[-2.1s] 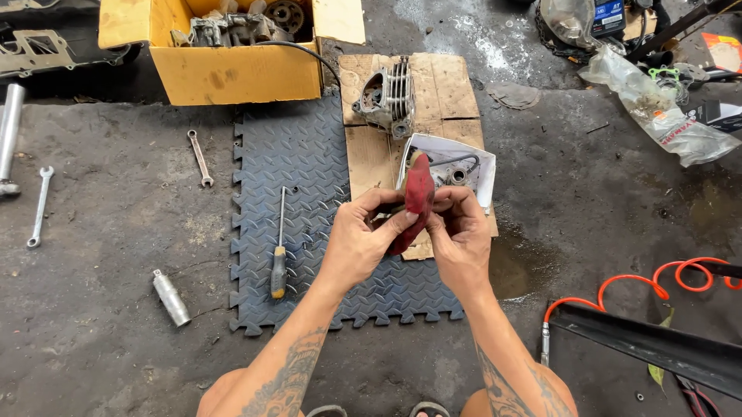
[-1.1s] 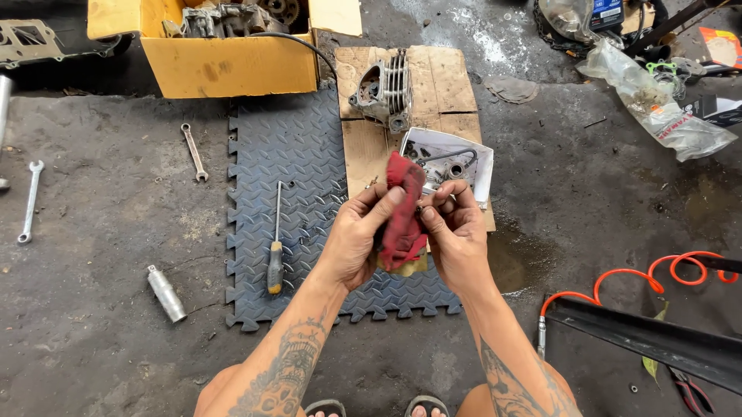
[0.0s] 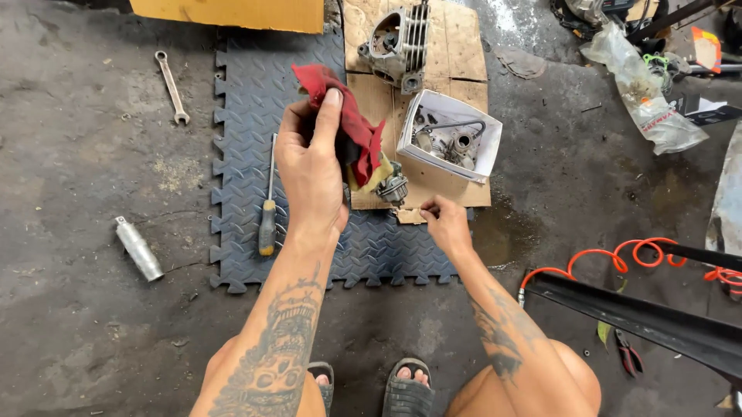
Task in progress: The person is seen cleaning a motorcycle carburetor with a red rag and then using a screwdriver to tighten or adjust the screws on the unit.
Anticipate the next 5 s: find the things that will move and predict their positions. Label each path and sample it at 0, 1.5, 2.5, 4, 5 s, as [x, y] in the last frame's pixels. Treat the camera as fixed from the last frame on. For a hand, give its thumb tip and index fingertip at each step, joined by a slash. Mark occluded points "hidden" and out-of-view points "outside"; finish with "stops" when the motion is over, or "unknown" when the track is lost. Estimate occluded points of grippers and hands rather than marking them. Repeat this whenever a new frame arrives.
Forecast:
red and yellow rag: [351, 130] [344, 132] [449, 177] [466, 210] [451, 187]
small metal screw: hidden hidden [462, 183] [461, 210] [454, 193]
left hand: [332, 97]/[333, 112] [319, 93]/[324, 114] [459, 172]/[455, 165] [471, 174]/[481, 182] [462, 178]/[457, 182]
right hand: [420, 212]/[421, 209] [318, 196]/[319, 187] [460, 190]/[485, 167] [463, 215]/[498, 221] [453, 200]/[481, 215]

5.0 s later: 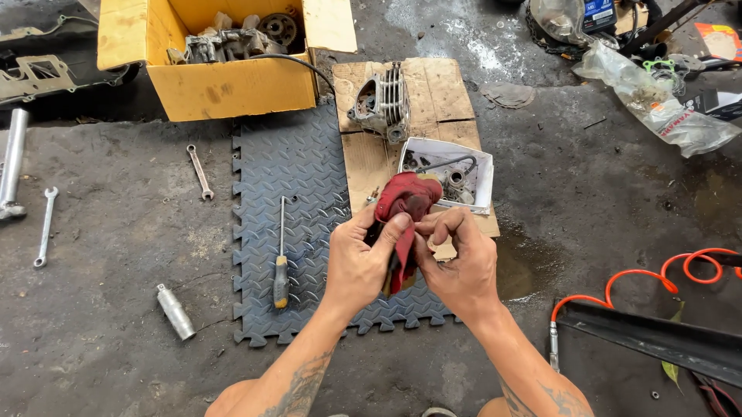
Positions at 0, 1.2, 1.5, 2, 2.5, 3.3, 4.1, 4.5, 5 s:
red and yellow rag: [403, 222] [408, 227] [413, 238] [409, 236] [409, 241] [408, 245] [343, 225] [319, 268] [333, 275]
metal carburetor: [372, 199] [372, 199] [372, 199] [372, 199] [372, 199] [372, 199] [372, 199] [372, 199] [408, 225]
small metal screw: [414, 227] [417, 224] hidden hidden hidden hidden [459, 190] [471, 182] [496, 189]
left hand: [410, 213]/[410, 217] [415, 217]/[416, 220] [414, 211]/[418, 227] [411, 210]/[414, 235] [415, 216]/[415, 236] [415, 212]/[414, 235] [358, 210]/[346, 218] [334, 254]/[315, 249] [401, 255]/[387, 199]
right hand: [415, 233]/[441, 244] [420, 230]/[416, 225] [428, 224]/[424, 220] [425, 219]/[421, 220] [425, 223]/[422, 220] [419, 224]/[416, 223] [474, 197]/[459, 183] [467, 186]/[470, 179] [496, 194]/[501, 187]

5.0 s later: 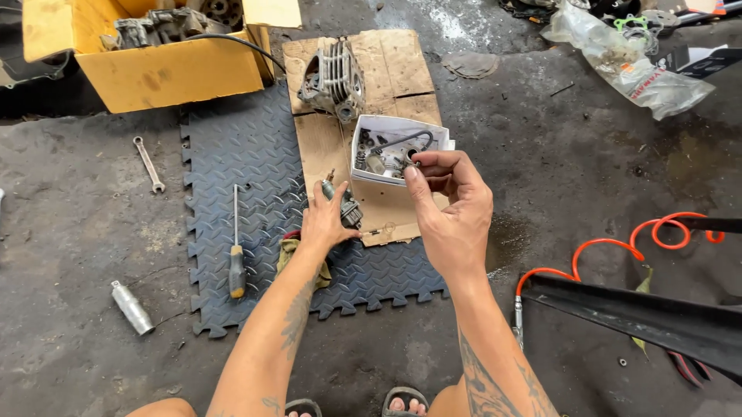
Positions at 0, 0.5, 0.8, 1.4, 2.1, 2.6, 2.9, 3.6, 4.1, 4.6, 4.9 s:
metal carburetor: [345, 207] [348, 205] [327, 212] hidden hidden hidden hidden hidden [29, 269] [192, 196] [197, 203]
small metal screw: [410, 163] [418, 171] [420, 168] [341, 222] [318, 226] [329, 229] [331, 231] [333, 236] [350, 215] [363, 171] [374, 170]
left hand: [361, 239]/[344, 182] [357, 226]/[339, 184] [344, 242]/[325, 184] [319, 289]/[305, 216] [310, 281]/[298, 219] [313, 281]/[303, 220] [317, 293]/[305, 222] [319, 297]/[312, 229] [329, 260]/[325, 215] [335, 188]/[336, 165] [342, 189]/[345, 172]
right hand: [410, 169]/[415, 161] [416, 176]/[420, 166] [425, 178]/[417, 162] [352, 222]/[348, 211] [339, 229]/[324, 230] [343, 230]/[332, 226] [346, 234]/[333, 230] [349, 238]/[335, 235] [355, 215]/[345, 213] [365, 171]/[358, 162] [380, 171]/[368, 162]

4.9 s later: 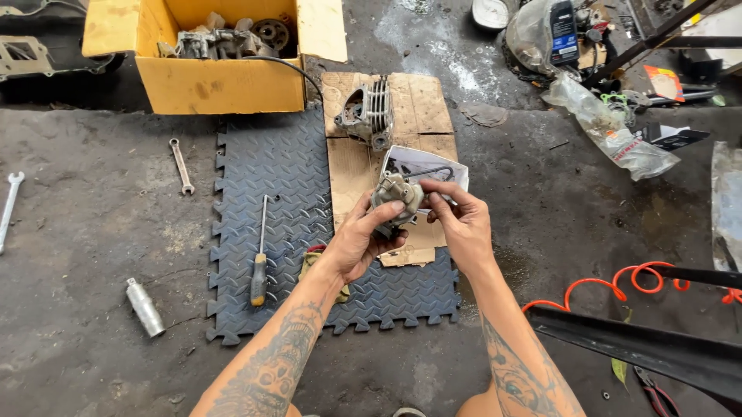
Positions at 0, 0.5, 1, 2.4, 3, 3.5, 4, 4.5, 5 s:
metal carburetor: [397, 200] [390, 205] [385, 204] [378, 200] [356, 186] [352, 189] [368, 212] [381, 227] [381, 228]
small metal screw: [394, 254] [394, 254] [394, 254] hidden [388, 233] [444, 210] [419, 202] [411, 210] [404, 209]
small metal screw: [425, 193] [417, 199] [411, 201] hidden hidden hidden hidden hidden hidden
left hand: [401, 206]/[397, 192] [395, 219]/[388, 185] [389, 221]/[382, 185] [381, 215]/[369, 181] [347, 196]/[343, 180] [326, 185]/[337, 171] [356, 209]/[363, 198] [375, 224]/[372, 214] [377, 224]/[373, 217]
right hand: [431, 194]/[421, 186] [417, 201]/[418, 193] [412, 208]/[411, 194] [391, 247]/[390, 242] [387, 239]/[387, 234] [450, 202]/[452, 192] [418, 205]/[421, 194] [420, 210]/[415, 197] [409, 217]/[402, 195]

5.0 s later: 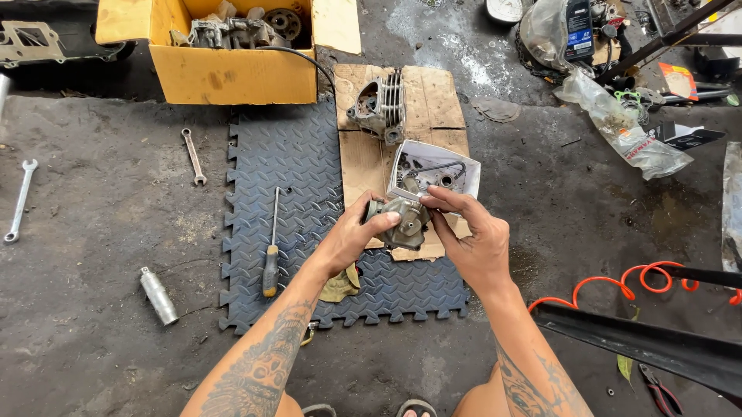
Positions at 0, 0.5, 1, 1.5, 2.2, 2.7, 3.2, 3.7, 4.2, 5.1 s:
left hand: [399, 217]/[392, 210] [395, 214]/[386, 210] [397, 211]/[390, 209] [404, 211]/[398, 213] [392, 210]/[394, 213] [381, 209]/[385, 213] [391, 206]/[397, 212] [393, 207]/[395, 214] [396, 201]/[399, 215] [398, 213]/[393, 215]
right hand: [431, 211]/[427, 188] [432, 211]/[427, 183] [433, 209]/[421, 188] [444, 208]/[434, 201] [428, 218]/[428, 199] [425, 216]/[420, 208] [424, 220]/[422, 198] [422, 217]/[419, 208] [424, 213]/[421, 206] [429, 221]/[433, 215]

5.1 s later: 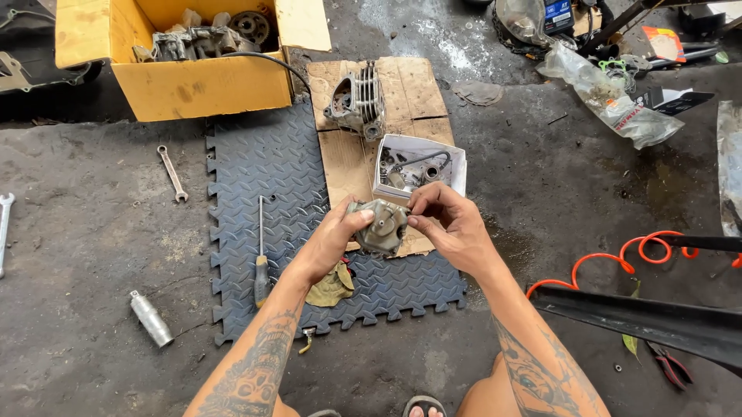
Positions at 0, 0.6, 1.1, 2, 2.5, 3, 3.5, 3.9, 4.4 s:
metal carburetor: [379, 227] [378, 229] [378, 235] [371, 234] [375, 236] [378, 236] [382, 239] [385, 253] [389, 278]
small metal screw: [408, 213] [403, 214] [407, 225] [399, 223] [403, 228] [405, 222] [412, 226] hidden hidden
left hand: [375, 213]/[373, 215] [372, 224]/[368, 219] [377, 244]/[369, 207] [365, 233]/[364, 213] [376, 234]/[368, 213] [373, 232]/[368, 216] [382, 238]/[368, 217] [385, 249]/[379, 216] [394, 258]/[384, 234]
right hand: [408, 218]/[412, 212] [412, 218]/[406, 213] [409, 229]/[409, 226] [404, 222]/[405, 222] [407, 223]/[405, 224] [412, 225]/[406, 225] [413, 231]/[416, 229] [419, 274]/[404, 203] [383, 313]/[377, 234]

